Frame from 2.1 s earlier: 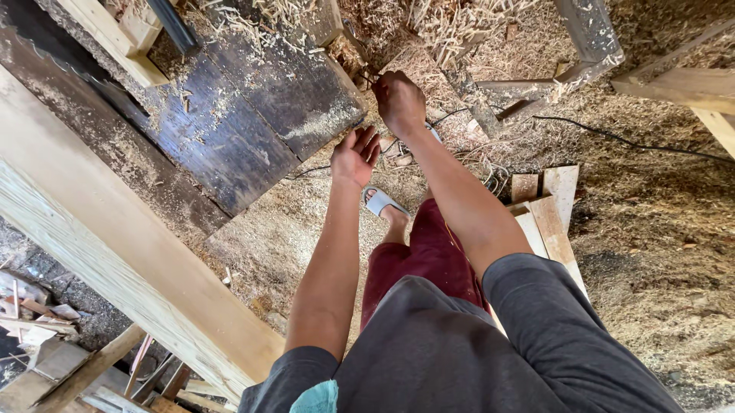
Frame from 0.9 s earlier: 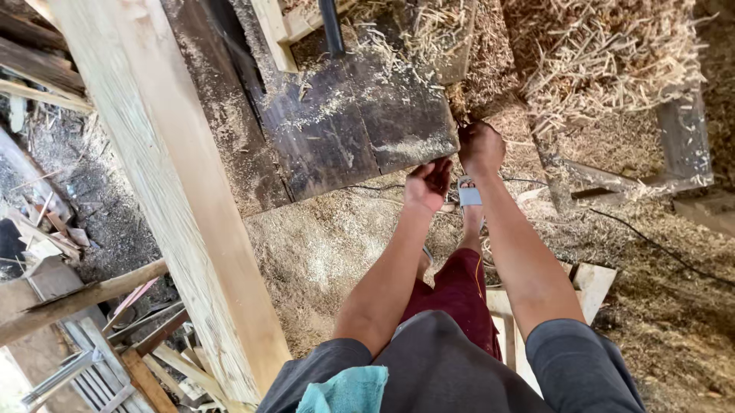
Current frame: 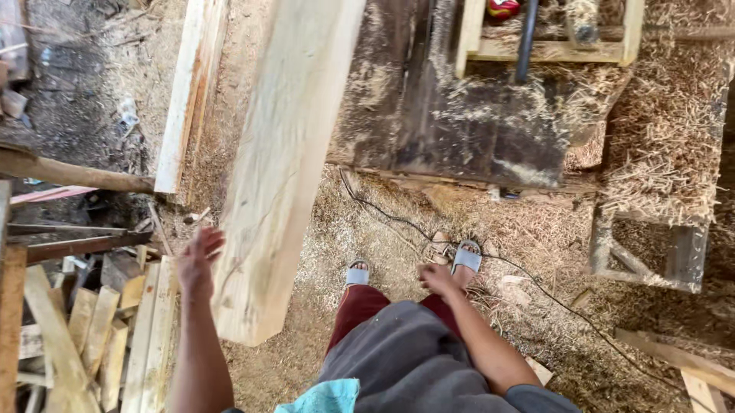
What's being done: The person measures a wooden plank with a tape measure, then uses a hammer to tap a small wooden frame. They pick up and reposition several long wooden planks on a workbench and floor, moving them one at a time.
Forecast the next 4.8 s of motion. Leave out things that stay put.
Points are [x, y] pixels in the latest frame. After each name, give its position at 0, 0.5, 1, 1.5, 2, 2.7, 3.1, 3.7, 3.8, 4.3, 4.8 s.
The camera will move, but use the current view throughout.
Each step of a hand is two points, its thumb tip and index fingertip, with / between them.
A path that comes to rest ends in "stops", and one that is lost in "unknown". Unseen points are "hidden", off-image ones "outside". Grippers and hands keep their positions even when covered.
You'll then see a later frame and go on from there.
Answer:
long wide pale wooden plank: [287, 161] [264, 184] [278, 219] [311, 336] [294, 342] outside outside outside outside outside outside
left hand: [203, 234]/[219, 233] [219, 256]/[237, 260] [222, 272]/[254, 270] [278, 395]/[310, 394] outside outside outside outside outside outside outside
right hand: [417, 269]/[418, 270] [279, 289]/[276, 297] [303, 291]/[284, 302] outside outside outside outside outside outside outside outside

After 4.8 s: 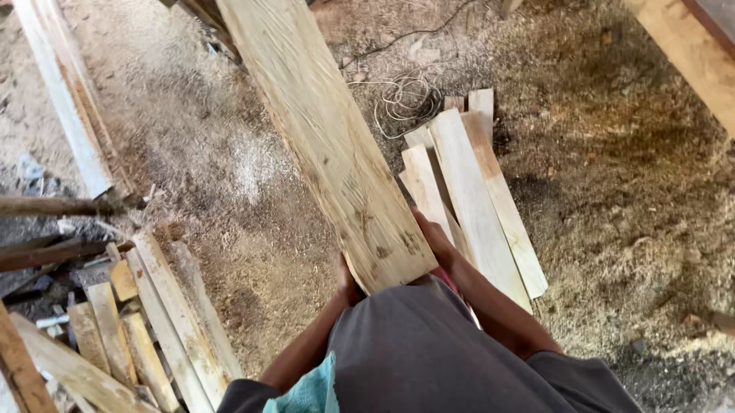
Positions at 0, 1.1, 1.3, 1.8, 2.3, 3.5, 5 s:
long wide pale wooden plank: [326, 143] [324, 114] [323, 131] [325, 114] [325, 118] [308, 81] [289, 47]
left hand: [337, 254]/[364, 250] [346, 236]/[373, 237] [340, 243]/[365, 242] [345, 239]/[370, 241] [345, 234]/[375, 232] [328, 203]/[353, 210] [313, 163]/[342, 165]
right hand: [415, 216]/[404, 232] [421, 193]/[410, 211] [418, 195]/[407, 215] [425, 190]/[412, 211] [420, 190]/[410, 207] [402, 151]/[395, 173] [382, 119]/[378, 137]

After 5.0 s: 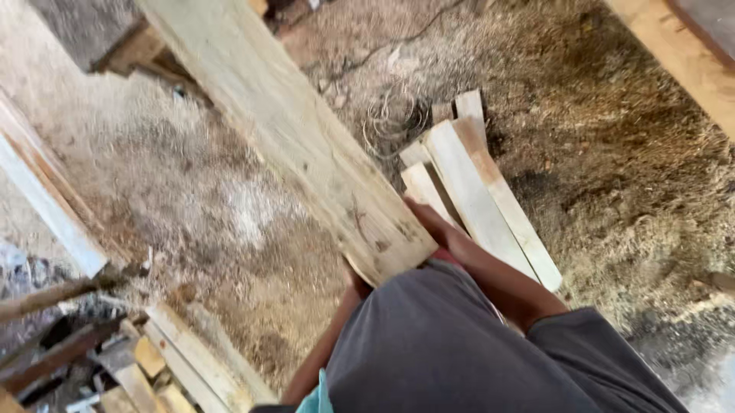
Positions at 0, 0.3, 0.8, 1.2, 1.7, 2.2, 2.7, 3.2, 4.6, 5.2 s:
long wide pale wooden plank: [293, 132] [295, 132] [287, 131] [280, 120] [272, 110] [268, 103] [257, 91] [256, 88] [200, 22] [231, 57]
left hand: [340, 241]/[365, 232] [335, 246]/[360, 238] [332, 241]/[350, 239] [325, 233]/[345, 230] [318, 222]/[339, 224] [313, 216]/[336, 218] [303, 207]/[325, 211] [297, 200]/[322, 204] [280, 172]/[304, 167] [274, 165]/[306, 156]
right hand: [406, 195]/[400, 206] [404, 189]/[392, 202] [397, 181]/[389, 195] [389, 174]/[383, 191] [380, 161]/[375, 183] [373, 152]/[369, 174] [362, 137]/[358, 161] [356, 131]/[353, 151] [325, 108]/[319, 112] [338, 112]/[327, 128]

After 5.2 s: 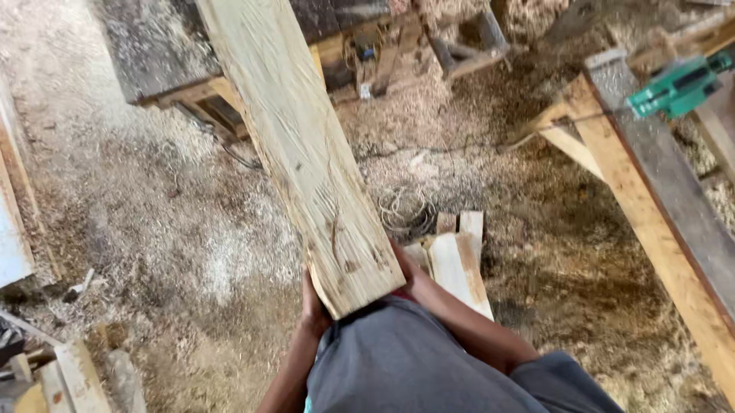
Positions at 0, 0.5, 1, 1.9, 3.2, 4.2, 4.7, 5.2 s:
long wide pale wooden plank: [299, 149] [292, 133] [284, 133] [280, 125] [275, 106] stops
left hand: [305, 265]/[336, 260] [301, 272]/[320, 273] [293, 259]/[315, 261] [288, 251]/[308, 255] [281, 230]/[303, 238] [278, 222]/[300, 231] stops
right hand: [386, 233]/[368, 241] [385, 240]/[378, 242] [380, 222]/[378, 235] [375, 212]/[371, 228] [368, 194]/[364, 211] [365, 191]/[363, 206] [363, 185]/[356, 206] [363, 185]/[367, 204]

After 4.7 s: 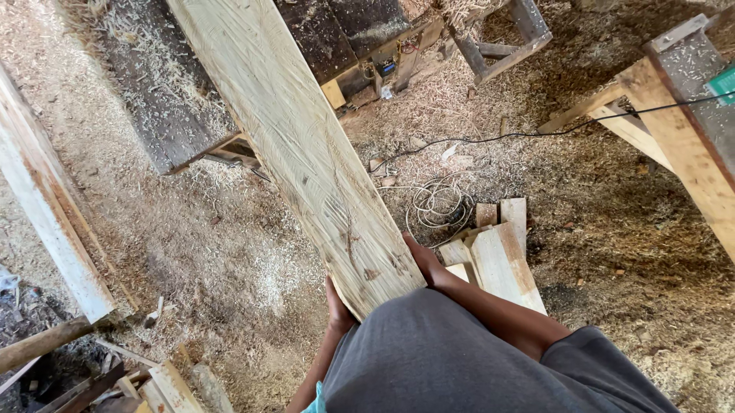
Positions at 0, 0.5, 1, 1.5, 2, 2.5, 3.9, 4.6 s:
long wide pale wooden plank: [299, 151] [300, 150] [296, 147] [296, 147] [316, 169] [302, 153] [289, 137] [280, 125]
left hand: [325, 276]/[347, 273] [325, 276]/[346, 272] [321, 270]/[343, 266] [322, 269]/[347, 261] [322, 269]/[338, 256] [321, 268]/[338, 256] [317, 265]/[333, 256] [312, 258]/[328, 251]
right hand: [406, 233]/[398, 247] [406, 233]/[409, 241] [402, 228]/[398, 236] [403, 228]/[394, 239] [408, 238]/[398, 225] [398, 237]/[398, 220] [392, 229]/[393, 214] [387, 223]/[389, 209]

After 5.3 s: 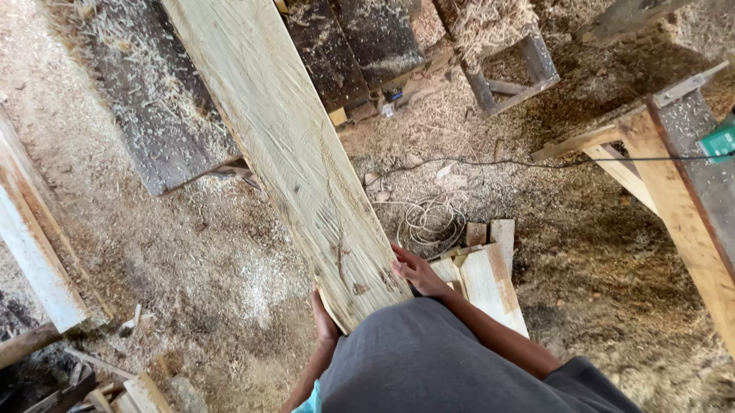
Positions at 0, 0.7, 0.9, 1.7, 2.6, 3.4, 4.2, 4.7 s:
long wide pale wooden plank: [289, 158] [293, 168] [296, 171] [292, 159] [307, 194] [323, 221] [309, 192] [297, 171]
left hand: [313, 293]/[329, 280] [312, 285]/[331, 273] [310, 287]/[326, 275] [307, 281]/[326, 271] [307, 278]/[330, 261] [329, 321]/[350, 306] [314, 298]/[331, 287] [308, 283]/[327, 273]
right hand: [394, 266]/[394, 244] [397, 260]/[389, 240] [396, 261]/[390, 243] [390, 253]/[388, 236] [390, 256]/[387, 230] [410, 301]/[411, 270] [393, 274]/[397, 245] [386, 257]/[391, 231]

